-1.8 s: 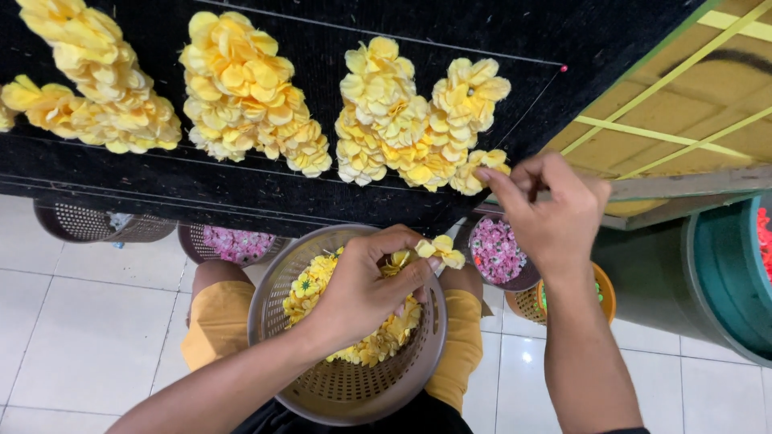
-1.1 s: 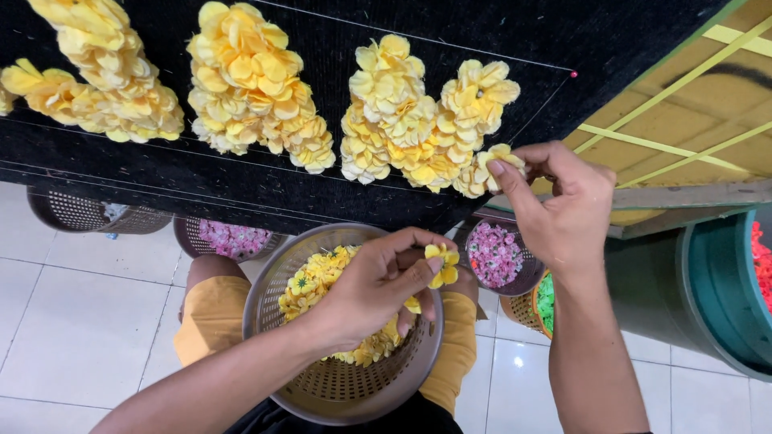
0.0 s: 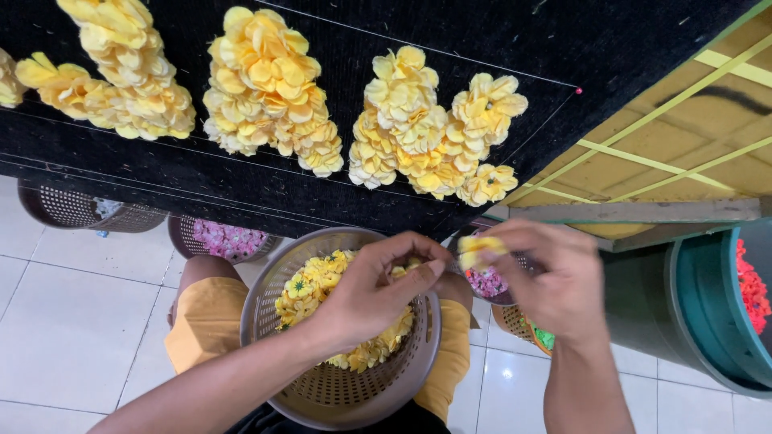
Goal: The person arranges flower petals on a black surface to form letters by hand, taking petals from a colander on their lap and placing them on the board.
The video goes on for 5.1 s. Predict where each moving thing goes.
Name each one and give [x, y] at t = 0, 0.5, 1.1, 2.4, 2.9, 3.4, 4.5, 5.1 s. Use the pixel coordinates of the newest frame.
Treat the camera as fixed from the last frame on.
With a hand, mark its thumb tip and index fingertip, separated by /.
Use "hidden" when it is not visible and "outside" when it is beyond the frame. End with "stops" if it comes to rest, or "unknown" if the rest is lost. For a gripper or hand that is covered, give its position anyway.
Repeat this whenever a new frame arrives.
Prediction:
yellow fabric flower: [480, 251] [510, 172] [503, 173] [503, 173] [503, 173] [503, 173] hidden hidden
golden yellow fabric flower: hidden [424, 287] [508, 240] [521, 167] stops
light yellow fabric flower: hidden hidden hidden [364, 306] [399, 278] [437, 281] hidden hidden
yellow fabric flower: hidden hidden hidden hidden hidden hidden [297, 139] [247, 172]
left hand: [440, 271]/[454, 266] [423, 267]/[437, 245] [456, 181]/[414, 192] [377, 316]/[379, 320] [422, 275]/[416, 265] [425, 297]/[425, 271] [274, 201]/[274, 174] [259, 248]/[261, 229]
right hand: [481, 250]/[481, 242] [504, 181]/[516, 180] [512, 235]/[512, 221] [420, 282]/[415, 268] [409, 290]/[420, 298] [433, 285]/[428, 275] [305, 143]/[331, 139] [281, 165]/[289, 175]

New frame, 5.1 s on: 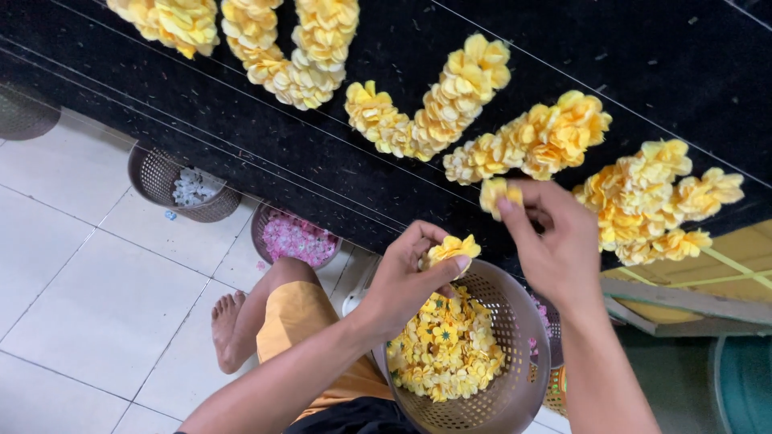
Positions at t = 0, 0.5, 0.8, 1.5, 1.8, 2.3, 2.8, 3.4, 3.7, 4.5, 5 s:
brown colander of yellow flowers: [468, 350] [468, 350] [459, 337] [410, 316] stops
yellow fabric flower: [498, 197] [504, 237] [551, 323] [495, 258] [412, 141] [421, 156] [406, 108] [402, 117] [401, 116] [401, 116] hidden
handful of yellow fabric flowers: [451, 253] [414, 241] [419, 226] [433, 179] [354, 180] [395, 147] [331, 176] [339, 185] [334, 184] [352, 186] [348, 176]
yellow fabric flower: hidden hidden hidden hidden hidden hidden hidden hidden hidden [415, 195] [427, 129]
left hand: [464, 259]/[458, 244] [446, 252]/[435, 250] [420, 369]/[422, 347] [399, 161]/[392, 182] [343, 200]/[352, 175] [380, 125]/[395, 140] [349, 182]/[354, 164] [356, 199]/[361, 183] [370, 203]/[370, 185] [376, 197]/[383, 174] [400, 129]/[377, 131]
right hand: [506, 196]/[507, 205] [513, 242]/[500, 234] [514, 319]/[538, 327] [502, 265]/[488, 252] [419, 159]/[409, 150] [424, 164]/[419, 154] [418, 121]/[413, 122] [410, 124]/[407, 124] [384, 178]/[377, 172] [414, 188]/[413, 187] [426, 130]/[428, 129]

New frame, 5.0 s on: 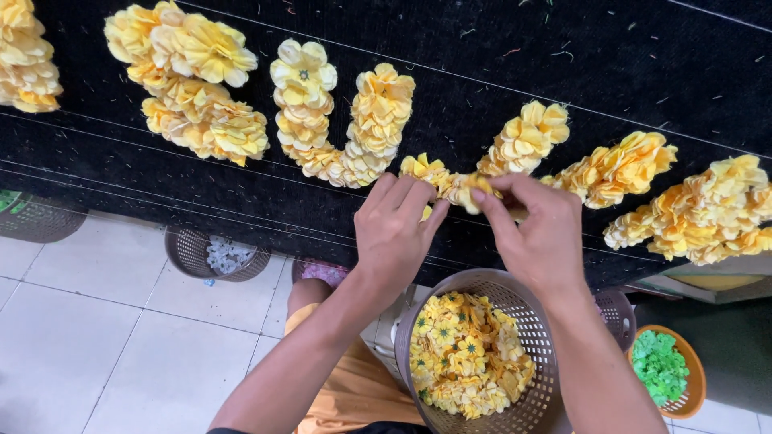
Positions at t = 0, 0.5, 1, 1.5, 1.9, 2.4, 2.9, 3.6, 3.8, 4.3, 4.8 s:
handful of yellow fabric flowers: [416, 254] [411, 246] [410, 234] [470, 194] [395, 254] [412, 259] [412, 254] [419, 257] [413, 254] [427, 273] [467, 200]
yellow fabric flower: [479, 190] [470, 183] [476, 180] [513, 248] [458, 213] [461, 190] [461, 190] hidden hidden hidden hidden
pale yellow fabric flower: hidden hidden hidden hidden hidden [449, 276] [471, 267] [473, 189] [473, 189] hidden hidden
yellow fabric flower: hidden hidden hidden hidden hidden hidden hidden [446, 267] [490, 204] [480, 180] hidden
left hand: [450, 193]/[430, 202] [447, 246]/[450, 209] [422, 234]/[415, 184] [450, 202]/[458, 202] [418, 279]/[415, 250] [435, 294]/[423, 247] [435, 265]/[430, 260] [443, 256]/[442, 268] [432, 253]/[421, 264] [460, 278]/[449, 255] [468, 198]/[470, 191]
right hand: [478, 192]/[479, 189] [504, 170]/[505, 185] [479, 196]/[490, 190] [512, 250]/[505, 238] [460, 211]/[460, 206] [446, 274]/[446, 258] [481, 256]/[466, 257] [455, 257]/[447, 258] [492, 210]/[491, 202] [463, 264]/[461, 262] [498, 226]/[496, 219]

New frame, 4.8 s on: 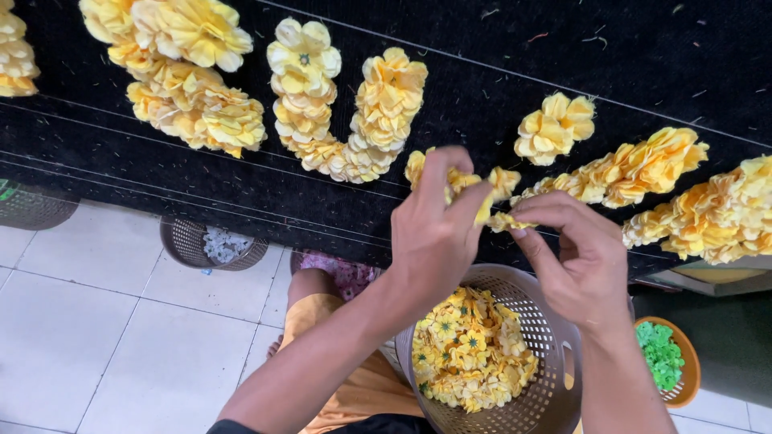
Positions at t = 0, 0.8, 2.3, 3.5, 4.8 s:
handful of yellow fabric flowers: [480, 199] [425, 261] [435, 270] [454, 256] [458, 234]
left hand: [481, 196]/[484, 190] [442, 260]/[437, 225] [472, 285]/[460, 260] [479, 271]/[459, 250] [478, 232]/[482, 223]
right hand: [511, 227]/[510, 219] [467, 221]/[480, 223] [469, 281]/[470, 264] [479, 221]/[514, 224] [531, 221]/[531, 218]

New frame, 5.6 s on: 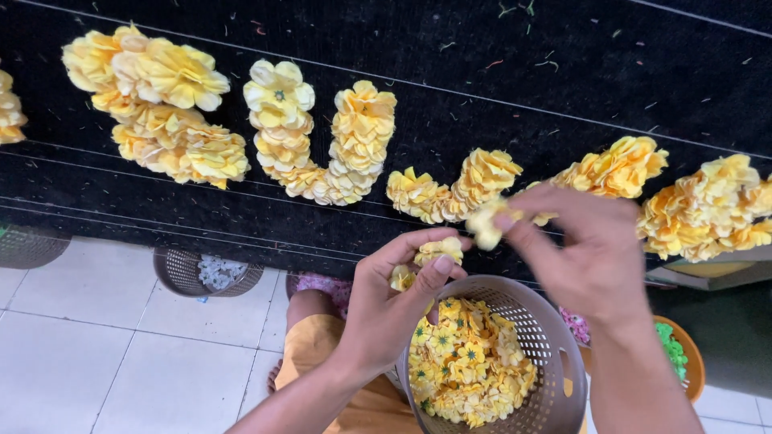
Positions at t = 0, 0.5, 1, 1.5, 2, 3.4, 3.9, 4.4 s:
handful of yellow fabric flowers: [428, 262] [447, 267] [448, 284] [471, 290] [491, 252] hidden hidden hidden
pale yellow fabric flower: [487, 223] [504, 155] [504, 155] [504, 155] [504, 155] hidden hidden hidden
cream yellow fabric flower: hidden [468, 263] [518, 153] [523, 138] stops
small bunch of yellow and cream flowers: hidden hidden hidden hidden hidden [484, 291] [466, 267] [477, 279]
left hand: [451, 265]/[458, 239] [462, 271]/[454, 263] [451, 280]/[459, 249] [481, 297]/[466, 281] [522, 236]/[503, 214] [512, 291]/[514, 282] [485, 273]/[490, 260] [508, 285]/[501, 280]
right hand: [493, 223]/[494, 222] [481, 217]/[513, 220] [514, 154]/[520, 147] [582, 188]/[551, 162] [561, 285]/[553, 276] [521, 297]/[519, 288] [528, 228]/[523, 225] [512, 283]/[514, 264]

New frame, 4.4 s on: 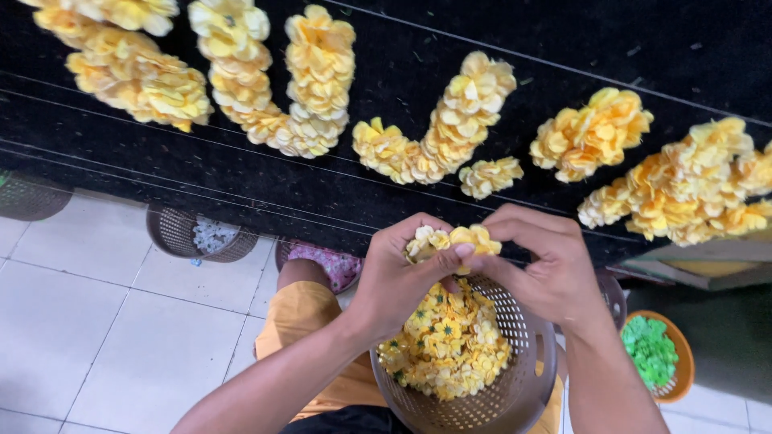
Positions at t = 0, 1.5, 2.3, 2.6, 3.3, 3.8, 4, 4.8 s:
small bunch of yellow and cream flowers: [437, 242] [424, 227] [582, 125] [516, 248] [464, 251] [452, 244] [457, 244] [460, 241]
yellow fabric flower: hidden hidden [636, 219] [623, 236] [530, 145] stops
lemon yellow fabric flower: hidden hidden [607, 116] [543, 242] [499, 252] [547, 163] [549, 164] [556, 132]
left hand: [467, 249]/[463, 245] [469, 214]/[452, 216] [578, 135]/[555, 132] [521, 252]/[512, 251] [486, 258]/[483, 248] [478, 249]/[492, 234] [483, 246]/[490, 228] [492, 250]/[485, 241]
right hand: [472, 248]/[475, 228] [576, 174]/[612, 177] [617, 224]/[633, 209] [612, 239]/[612, 225] [525, 176]/[537, 190] [556, 167]/[559, 158] [552, 170]/[547, 154] [505, 246]/[503, 218]

